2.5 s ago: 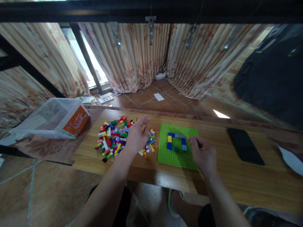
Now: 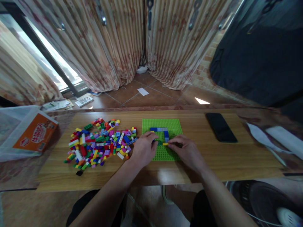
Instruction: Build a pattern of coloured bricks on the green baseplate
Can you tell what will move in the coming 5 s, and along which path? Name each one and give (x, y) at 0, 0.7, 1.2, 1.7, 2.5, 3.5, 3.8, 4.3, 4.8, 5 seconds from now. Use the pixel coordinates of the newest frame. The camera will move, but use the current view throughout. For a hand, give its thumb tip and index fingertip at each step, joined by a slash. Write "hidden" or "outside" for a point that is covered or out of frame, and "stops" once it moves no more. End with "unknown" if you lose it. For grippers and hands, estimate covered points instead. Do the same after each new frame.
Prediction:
left hand: (156, 142)/(159, 140) (163, 143)/(161, 143) (162, 143)/(161, 143) (155, 137)/(157, 135) (119, 125)/(124, 126) (121, 130)/(127, 127) (122, 134)/(129, 130) (133, 138)/(134, 138) (143, 134)/(145, 132) (154, 137)/(155, 136)
right hand: (168, 144)/(167, 144) (171, 140)/(170, 143) (167, 141)/(169, 144) (180, 130)/(179, 136) (148, 142)/(149, 145) (148, 142)/(148, 144) (148, 142)/(148, 145) (150, 141)/(150, 144) (166, 133)/(165, 131) (155, 143)/(154, 135)

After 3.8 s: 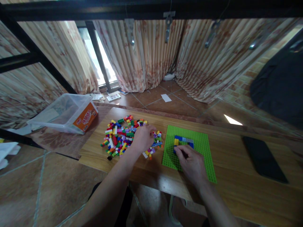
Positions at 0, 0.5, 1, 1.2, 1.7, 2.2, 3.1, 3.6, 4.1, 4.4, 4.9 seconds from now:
lime green brick: hidden hidden hidden (182, 144) (189, 147) (188, 149) (189, 152) hidden hidden hidden hidden
left hand: (150, 134)/(157, 132) (159, 140)/(160, 140) (173, 139)/(174, 138) (183, 145)/(183, 144) (180, 145)/(183, 143) (179, 147)/(184, 146) (182, 152)/(186, 150) (181, 161)/(188, 154) (182, 161)/(189, 156) (182, 161)/(189, 156) (185, 162)/(188, 157)
right hand: (176, 148)/(174, 151) (178, 148)/(176, 151) (197, 145)/(195, 142) (184, 151)/(183, 143) (190, 151)/(188, 146) (191, 151)/(187, 148) (199, 147)/(195, 145) (193, 148)/(194, 151) (192, 148)/(192, 150) stops

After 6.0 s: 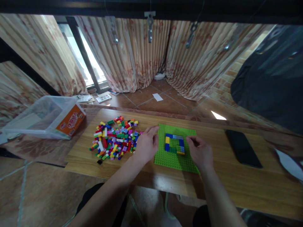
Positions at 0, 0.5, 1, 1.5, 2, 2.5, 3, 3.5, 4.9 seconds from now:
dark blue brick: (144, 140) (144, 140) (144, 140) (142, 140) (142, 137) (151, 136) (179, 132) (180, 138) (177, 139)
left hand: (155, 135)/(160, 128) (134, 125)/(136, 118) (128, 126)/(132, 120) (133, 130)/(137, 126) (138, 131)/(142, 129) (148, 133)/(150, 135) (153, 135)/(156, 136) (158, 137)/(161, 139) (174, 152)/(173, 140)
right hand: (188, 138)/(186, 140) (160, 144)/(158, 142) (148, 144)/(145, 140) (142, 144)/(142, 139) (146, 140)/(142, 136) (151, 139)/(149, 135) (180, 135)/(179, 132) (182, 140)/(180, 138) (180, 138)/(177, 138)

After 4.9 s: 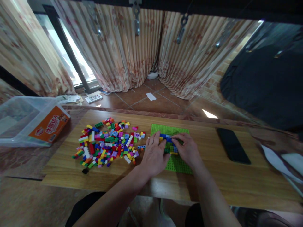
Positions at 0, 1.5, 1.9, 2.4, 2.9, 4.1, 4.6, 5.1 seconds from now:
left hand: (168, 154)/(167, 142) (167, 154)/(167, 144) (168, 154)/(168, 139) (170, 153)/(169, 140) (170, 153)/(170, 140) (132, 124)/(133, 120) (119, 123)/(122, 119) (116, 126)/(121, 123)
right hand: (174, 139)/(171, 139) (171, 141)/(168, 138) (178, 136)/(177, 133) (173, 137)/(174, 135) (173, 137)/(173, 136) (169, 137)/(170, 133) (166, 135)/(166, 131) (136, 140)/(133, 135)

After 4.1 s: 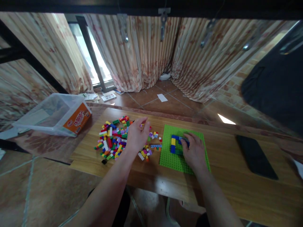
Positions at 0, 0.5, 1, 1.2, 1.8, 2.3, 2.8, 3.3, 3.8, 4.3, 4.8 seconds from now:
left hand: (148, 123)/(149, 119) (136, 121)/(139, 117) (133, 124)/(137, 121) (133, 125)/(137, 123) (133, 126)/(137, 125) (128, 124)/(132, 123) (127, 134)/(137, 125) (133, 133)/(140, 126) (133, 130)/(138, 125) (133, 131)/(138, 125) (139, 129)/(141, 125)
right hand: (183, 138)/(183, 135) (180, 136)/(180, 132) (150, 139)/(147, 134) (149, 139)/(146, 136) (149, 142)/(150, 138) (146, 142)/(147, 140) (149, 139)/(149, 140) (151, 138)/(151, 139) stops

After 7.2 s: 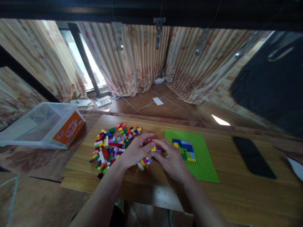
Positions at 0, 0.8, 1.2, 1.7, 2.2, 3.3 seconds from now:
chunky yellow brick: (154, 148) (188, 150) (181, 149) (181, 148) (182, 150) (186, 148)
left hand: (157, 144)/(157, 137) (179, 155)/(181, 148) (177, 153)/(179, 147) (177, 153)/(179, 147) (178, 153)/(179, 148) (182, 155)/(182, 150)
right hand: (152, 152)/(150, 142) (187, 154)/(187, 146) (181, 152)/(181, 144) (182, 152)/(181, 146) (185, 148)/(183, 148) (191, 150)/(185, 142)

